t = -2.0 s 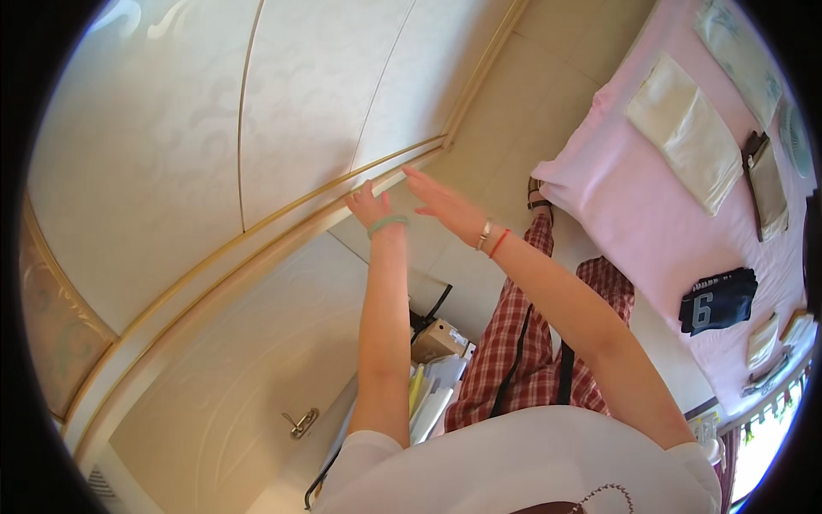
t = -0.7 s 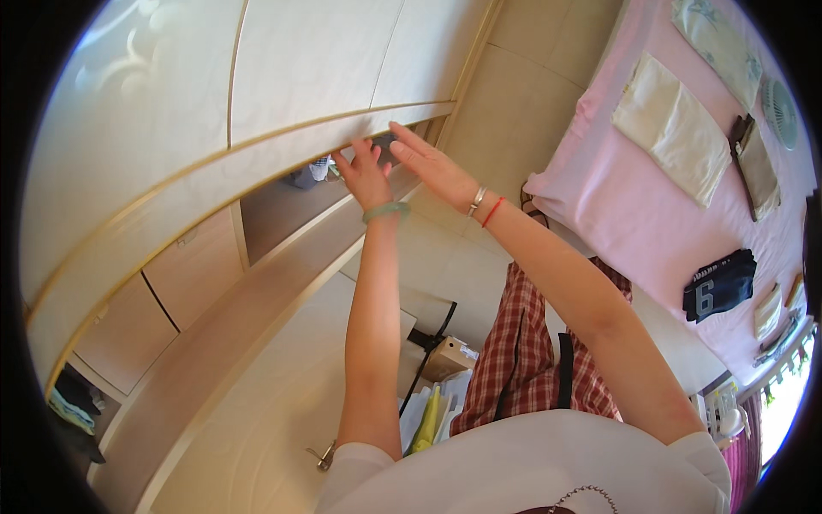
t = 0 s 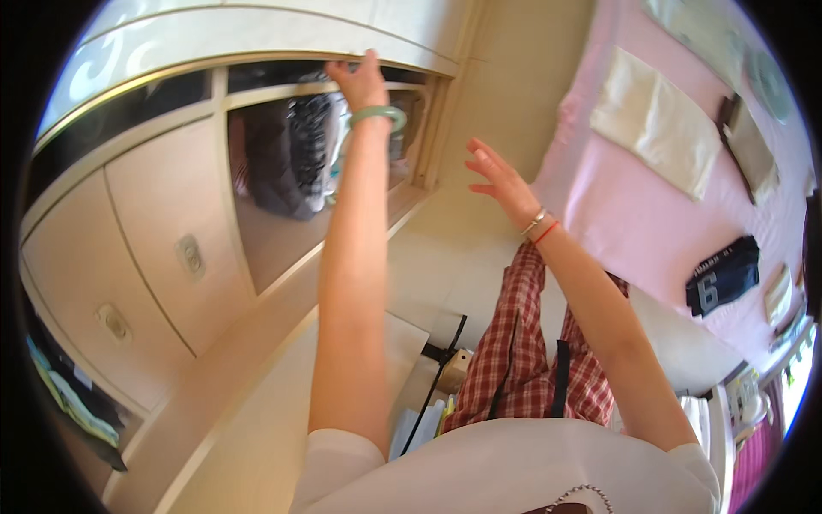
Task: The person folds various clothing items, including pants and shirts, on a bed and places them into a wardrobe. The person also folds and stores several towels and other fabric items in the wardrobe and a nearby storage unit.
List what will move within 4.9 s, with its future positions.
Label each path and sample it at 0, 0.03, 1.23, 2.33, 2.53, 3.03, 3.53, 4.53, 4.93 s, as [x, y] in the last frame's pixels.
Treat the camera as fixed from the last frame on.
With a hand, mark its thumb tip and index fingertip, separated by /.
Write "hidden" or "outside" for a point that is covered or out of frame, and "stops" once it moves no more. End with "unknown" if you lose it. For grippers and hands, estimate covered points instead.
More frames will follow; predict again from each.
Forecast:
white sliding wardrobe door with gold trim: [238, 26] [242, 14] outside stops
folded cream pants: [655, 122] [655, 122] [611, 111] [551, 144] [559, 154] [653, 140] [612, 117] stops
navy shorts with number 6: [723, 275] [723, 275] [723, 275] [723, 275] [723, 275] [723, 275] [723, 275] [699, 254] [658, 266]
left hand: [369, 49]/[337, 53] [366, 48]/[334, 52] [552, 83]/[546, 92] [502, 195]/[504, 160] [511, 190]/[500, 158] [606, 122]/[603, 85] [582, 149]/[588, 110] [661, 254]/[648, 239] [621, 256]/[609, 235]
right hand: [481, 152]/[473, 141] [485, 152]/[477, 140] [657, 142]/[650, 145] [566, 174]/[569, 163] [583, 180]/[587, 173] [674, 182]/[701, 174] [615, 184]/[627, 148] [706, 249]/[702, 244] [674, 265]/[665, 258]

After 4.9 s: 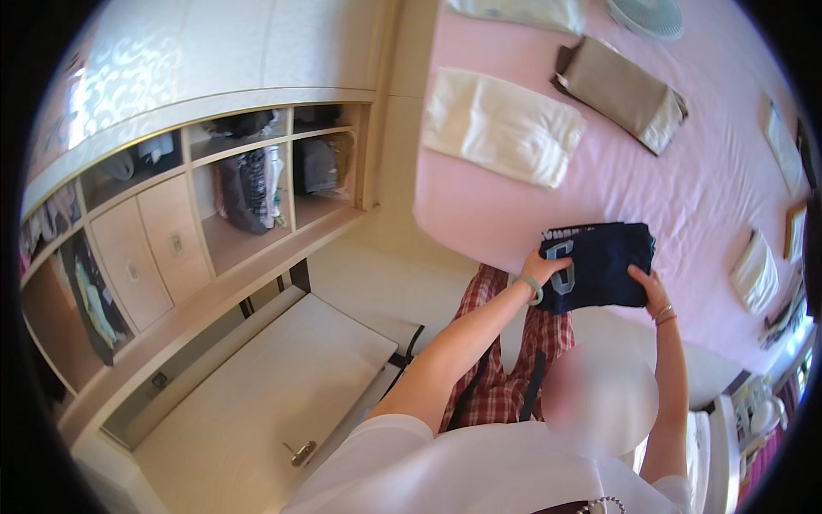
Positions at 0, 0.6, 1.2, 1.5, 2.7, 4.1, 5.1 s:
navy shorts with number 6: [596, 266] [316, 190] [256, 146] [261, 136] [511, 230] [516, 204] [516, 204]
dark gray shorts: [234, 126] [234, 126] [234, 126] [234, 126] [234, 126] [241, 97] [343, 163]
left hand: [568, 261]/[558, 243] [352, 206]/[346, 199] [296, 156]/[299, 151] [293, 146]/[300, 143] [356, 139]/[342, 138] [257, 74]/[245, 74] [280, 142]/[303, 141]
right hand: [630, 266]/[623, 262] [334, 190]/[353, 157] [254, 123]/[231, 99] [257, 109]/[235, 90] [547, 230]/[566, 185] [312, 116]/[313, 117] [303, 179]/[298, 170]

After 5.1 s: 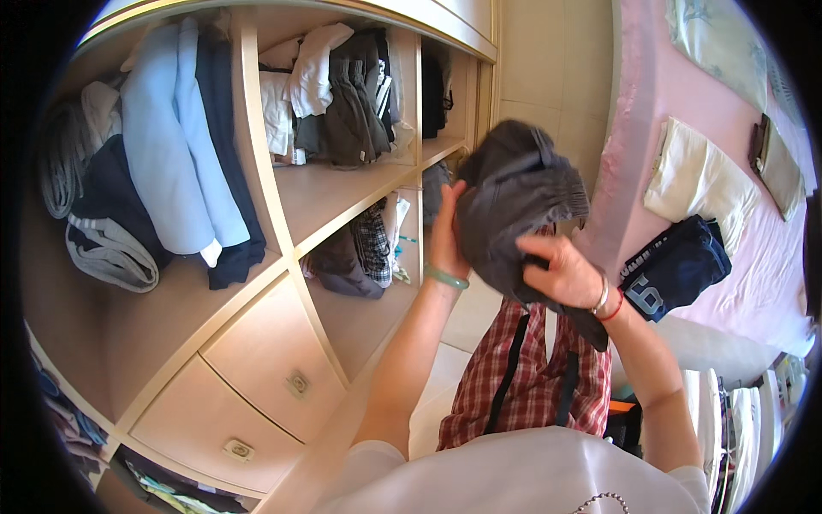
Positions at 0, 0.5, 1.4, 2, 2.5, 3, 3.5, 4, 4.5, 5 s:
dark gray shorts: [520, 212] [557, 252] [585, 231] [637, 229] [653, 262] [592, 261] [584, 342] [558, 420] [539, 433] [554, 502]
white T-shirt with colorful print: [313, 67] [320, 55] [291, 110] [528, 133] [698, 99] [687, 106] stops
left hand: [435, 188]/[456, 180] [321, 88]/[304, 83] [282, 144]/[295, 134] [482, 151]/[481, 139] [676, 136]/[670, 106] [597, 245]/[621, 211] [528, 430]/[575, 425] [479, 447]/[512, 444] [466, 462]/[486, 459] [484, 476]/[473, 462]
right hand: [531, 268]/[515, 252] [579, 286]/[557, 262] [607, 269]/[587, 243] [665, 301]/[654, 268] [665, 326]/[661, 296] [588, 348]/[580, 328] [639, 407]/[638, 405] [593, 470]/[592, 463] [579, 483]/[575, 478] [622, 494]/[641, 477]

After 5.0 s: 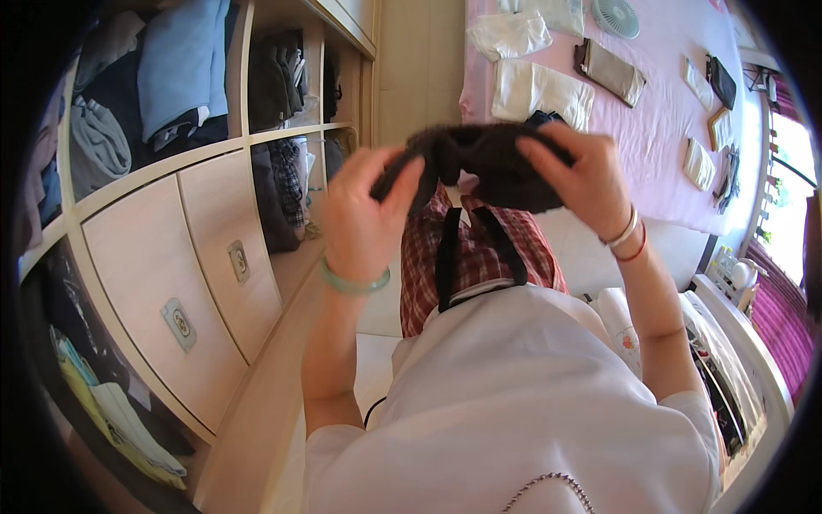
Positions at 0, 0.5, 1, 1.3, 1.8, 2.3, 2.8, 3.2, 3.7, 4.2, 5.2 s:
dark gray shorts: [478, 161] [475, 69] [570, 193] [573, 242] [601, 105] [620, 121] [510, 230] [466, 261] [447, 227] [451, 223] [477, 158]
left hand: [415, 165]/[402, 150] [360, 38]/[348, 17] unknown
right hand: [528, 148]/[540, 150] [589, 85]/[579, 59] [700, 186]/[774, 176] unknown

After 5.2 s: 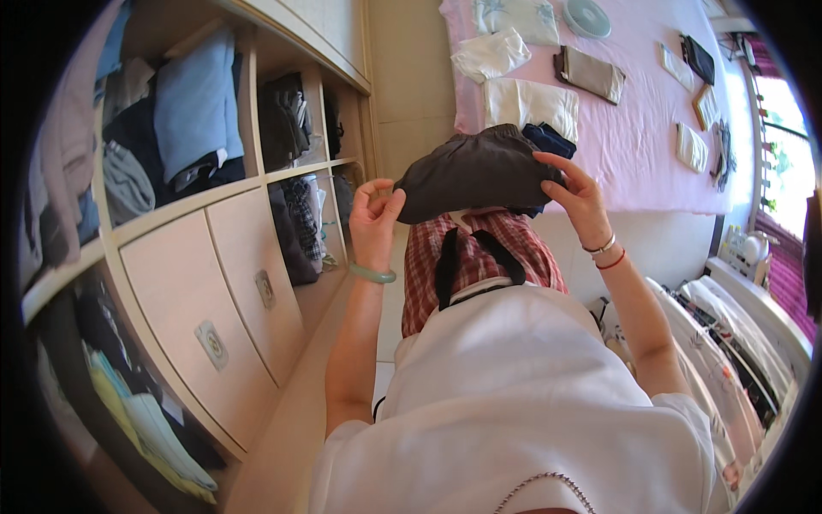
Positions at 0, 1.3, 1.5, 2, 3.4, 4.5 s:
dark gray shorts: [475, 173] [651, 138] [605, 143] [587, 162] [597, 136] [598, 140]
left hand: [402, 194]/[392, 184] [614, 129]/[619, 128] [567, 154]/[572, 151] [577, 138]/[585, 129] [564, 119]/[557, 122] [591, 142]/[596, 125]
right hand: [546, 186]/[536, 156] [663, 181]/[669, 165] [614, 196]/[612, 178] [603, 216]/[599, 197] [621, 134]/[626, 131] [605, 151]/[613, 136]

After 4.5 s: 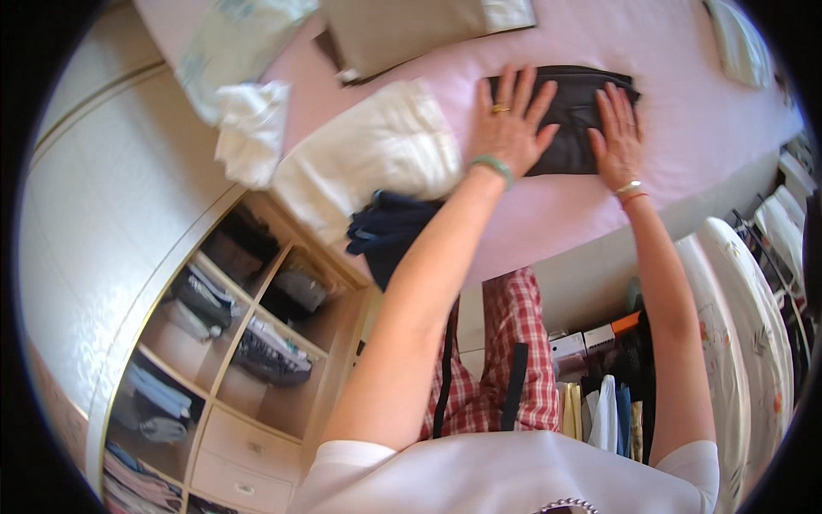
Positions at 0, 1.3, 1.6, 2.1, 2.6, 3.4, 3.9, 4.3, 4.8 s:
dark gray shorts: [565, 118] [603, 117] stops
white T-shirt with colorful print: [250, 131] [284, 210] [307, 269] [310, 295] [323, 310] [345, 387] [374, 398] [369, 473] [396, 366]
left hand: [551, 129]/[549, 87] [355, 285]/[336, 259] [265, 256]/[280, 225] [287, 305]/[296, 273] [296, 326]/[301, 296] [333, 382]/[333, 390] [335, 408]/[337, 410] [349, 404]/[375, 388] [415, 357]/[433, 323]
right hand: [591, 127]/[599, 90] [337, 192]/[328, 183] [341, 269]/[335, 237] [366, 254]/[357, 242] [379, 284]/[386, 255] [388, 436]/[377, 429] [479, 408]/[473, 408] [397, 473]/[382, 479] [510, 303]/[498, 279]

